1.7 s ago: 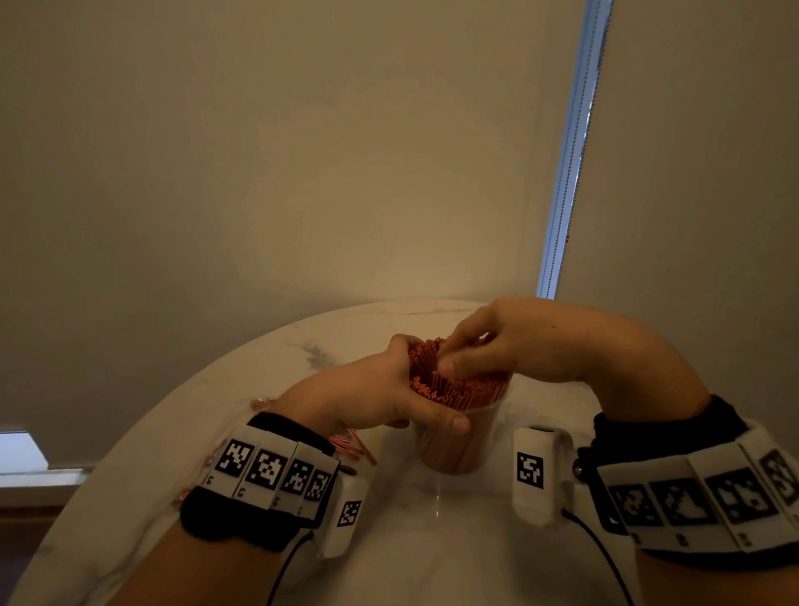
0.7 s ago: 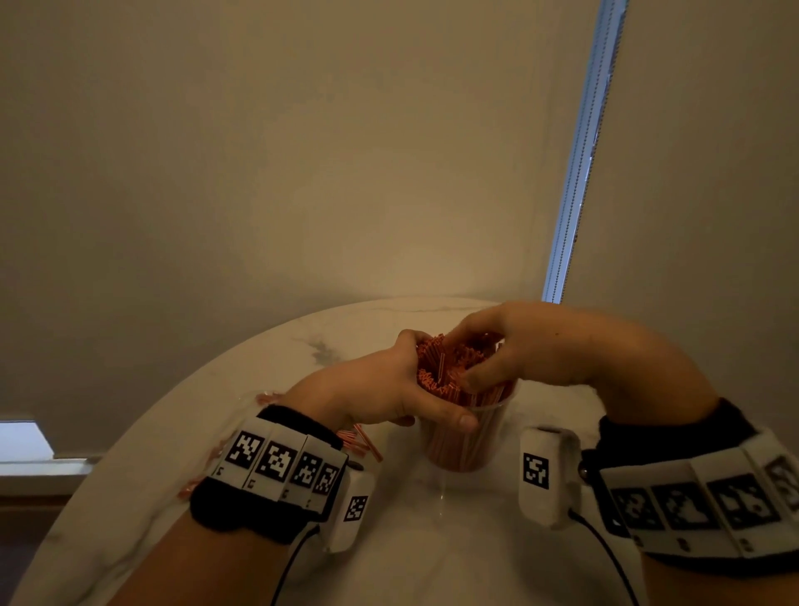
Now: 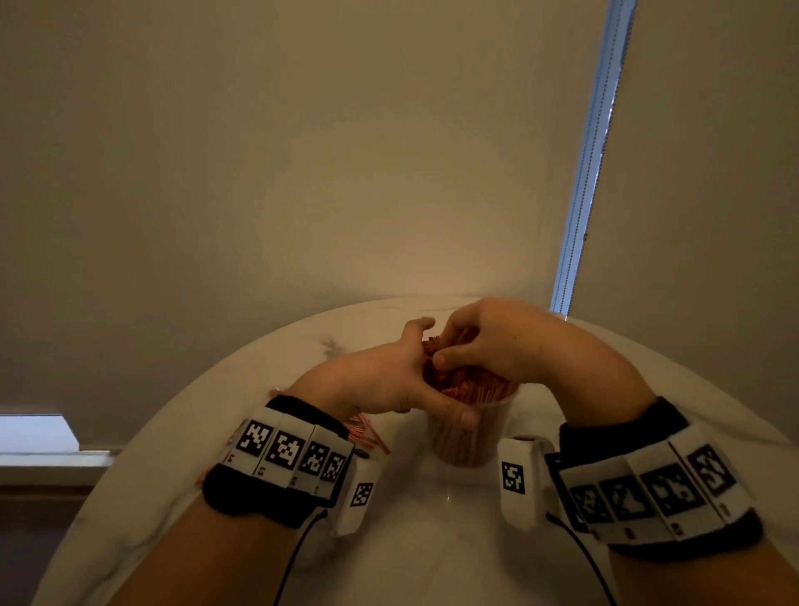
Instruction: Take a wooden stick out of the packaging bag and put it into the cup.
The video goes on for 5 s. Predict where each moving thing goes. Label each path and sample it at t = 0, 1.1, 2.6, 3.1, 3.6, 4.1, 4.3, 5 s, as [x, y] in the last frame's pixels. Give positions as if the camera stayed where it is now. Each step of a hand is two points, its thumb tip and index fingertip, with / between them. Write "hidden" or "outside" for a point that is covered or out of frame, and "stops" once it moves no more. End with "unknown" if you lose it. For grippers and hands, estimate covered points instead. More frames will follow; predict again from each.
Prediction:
bundle of red wooden sticks: hidden hidden [378, 307] [371, 306] [376, 328] [378, 342] [382, 330] [434, 332]
left hand: [472, 417]/[437, 318] [268, 453]/[271, 417] [257, 208]/[333, 269] [302, 249]/[328, 240] [292, 241]/[331, 248] [264, 248]/[314, 261] [306, 243]/[345, 254] [441, 285]/[440, 326]
right hand: [433, 357]/[436, 349] [336, 427]/[345, 426] [394, 340]/[401, 358] [366, 318]/[403, 320] [362, 338]/[382, 350] [340, 366]/[372, 373] [370, 345]/[396, 362] [431, 349]/[444, 330]

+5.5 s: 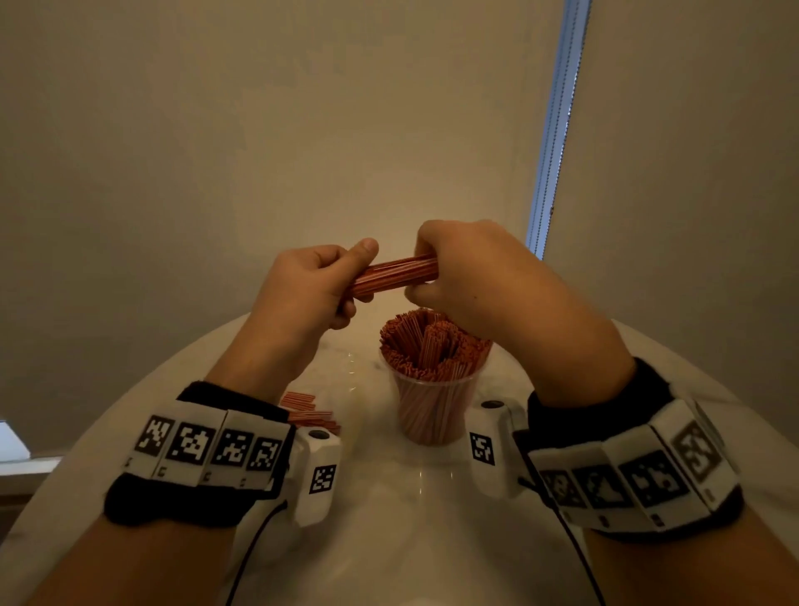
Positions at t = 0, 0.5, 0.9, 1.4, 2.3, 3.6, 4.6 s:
bundle of red wooden sticks: [397, 274] [375, 249] [418, 228] [447, 268] [431, 304] [411, 331] hidden
left hand: [366, 237]/[372, 275] [346, 224]/[358, 257] [374, 216]/[402, 253] [448, 376]/[410, 297] [442, 394]/[430, 317] [435, 396]/[441, 340] [441, 392]/[406, 314]
right hand: [409, 285]/[420, 267] [366, 268]/[425, 183] [402, 204]/[410, 256] [429, 248]/[447, 276] [404, 278]/[414, 286] [383, 311]/[376, 307] [396, 325]/[412, 316]

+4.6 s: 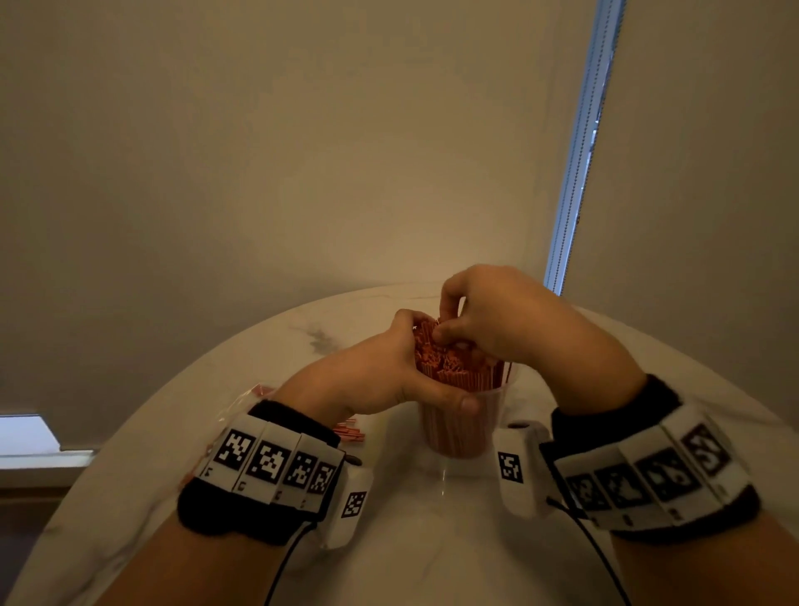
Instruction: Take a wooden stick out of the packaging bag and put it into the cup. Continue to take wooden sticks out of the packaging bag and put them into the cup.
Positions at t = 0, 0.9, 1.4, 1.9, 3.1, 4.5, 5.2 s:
bundle of red wooden sticks: hidden hidden hidden hidden [371, 331] [342, 296] [373, 295]
left hand: [473, 405]/[434, 323] [475, 407]/[429, 327] [323, 351]/[310, 346] [274, 466]/[262, 421] [359, 254]/[350, 265] [302, 235]/[324, 251] [328, 231]/[347, 250]
right hand: [426, 335]/[443, 326] [432, 328]/[450, 331] [372, 357]/[363, 370] [324, 429]/[337, 433] [374, 358]/[368, 366] [345, 295]/[369, 324] [382, 322]/[379, 311]

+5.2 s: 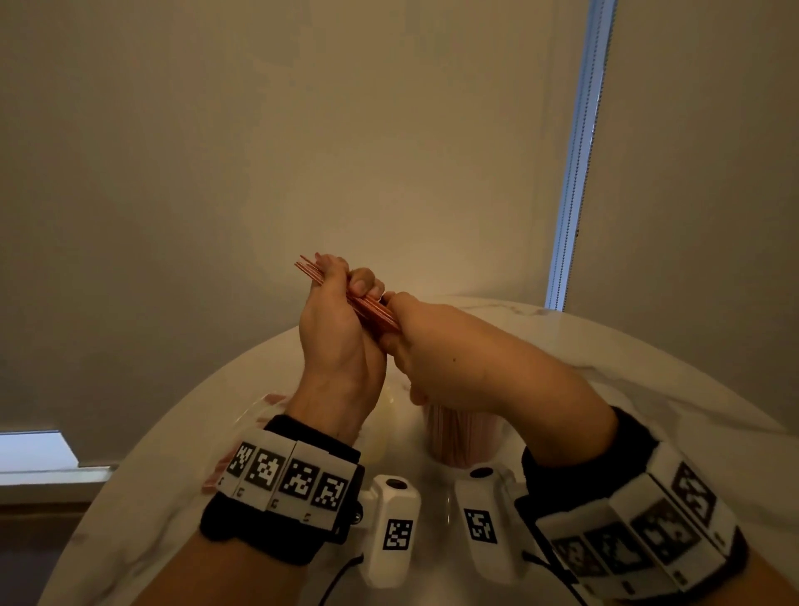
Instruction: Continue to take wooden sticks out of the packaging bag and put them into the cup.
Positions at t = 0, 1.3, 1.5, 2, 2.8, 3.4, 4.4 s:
bundle of red wooden sticks: [373, 311] [385, 318] [395, 328] [423, 333] [428, 270] [482, 279] hidden
left hand: [331, 252]/[349, 270] [305, 239]/[304, 235] [368, 265]/[384, 258] [428, 281]/[427, 313] [392, 255]/[419, 296] [469, 327]/[429, 301] [476, 384]/[453, 343]
right hand: [382, 336]/[380, 326] [391, 321]/[411, 351] [374, 339]/[391, 351] [381, 378]/[411, 310] [442, 210]/[458, 241] [459, 259]/[477, 282] [452, 328]/[450, 336]

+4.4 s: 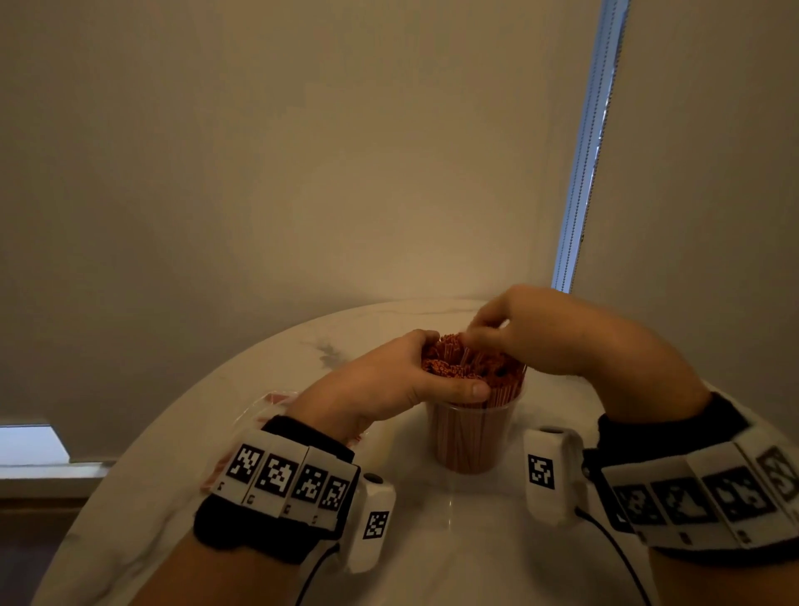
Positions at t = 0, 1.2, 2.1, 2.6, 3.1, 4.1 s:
bundle of red wooden sticks: hidden hidden hidden hidden [347, 419] [383, 325]
left hand: [485, 389]/[460, 347] [350, 314]/[346, 333] [261, 478]/[226, 453] [263, 477]/[234, 437] [260, 477]/[228, 457] [326, 247]/[350, 263]
right hand: [461, 332]/[459, 339] [398, 342]/[394, 350] [336, 428]/[339, 432] [323, 451]/[336, 449] [375, 442]/[381, 445] [387, 331]/[407, 335]

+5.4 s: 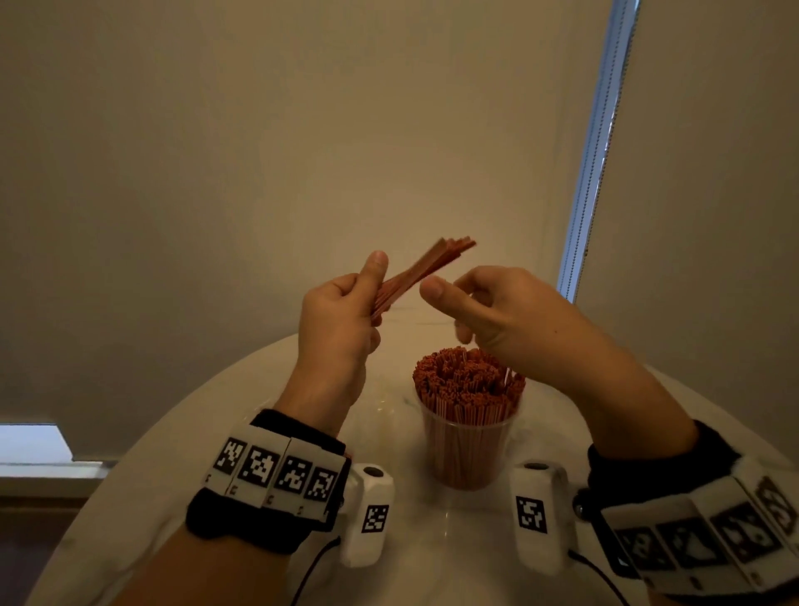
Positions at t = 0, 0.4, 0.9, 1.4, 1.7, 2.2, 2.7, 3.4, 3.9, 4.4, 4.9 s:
bundle of red wooden sticks: [416, 272] [481, 289] [484, 329] [479, 332] [481, 354] [479, 360] hidden hidden hidden hidden hidden
left hand: [381, 253]/[395, 298] [424, 273]/[439, 305] [490, 411]/[449, 334] [491, 405]/[463, 353] [492, 407]/[475, 347] [486, 428]/[484, 368] [486, 429]/[475, 361] [487, 431]/[444, 340] [489, 428]/[438, 337] [485, 427]/[439, 338] [478, 427]/[440, 335]
right hand: [427, 276]/[443, 308] [462, 263]/[462, 293] [453, 318]/[480, 339] [446, 316]/[460, 331] [451, 299]/[454, 317] [454, 312]/[449, 312] [447, 351]/[452, 351] [445, 355]/[445, 359] [476, 358]/[471, 356] [445, 373]/[449, 358] [451, 353]/[445, 354]

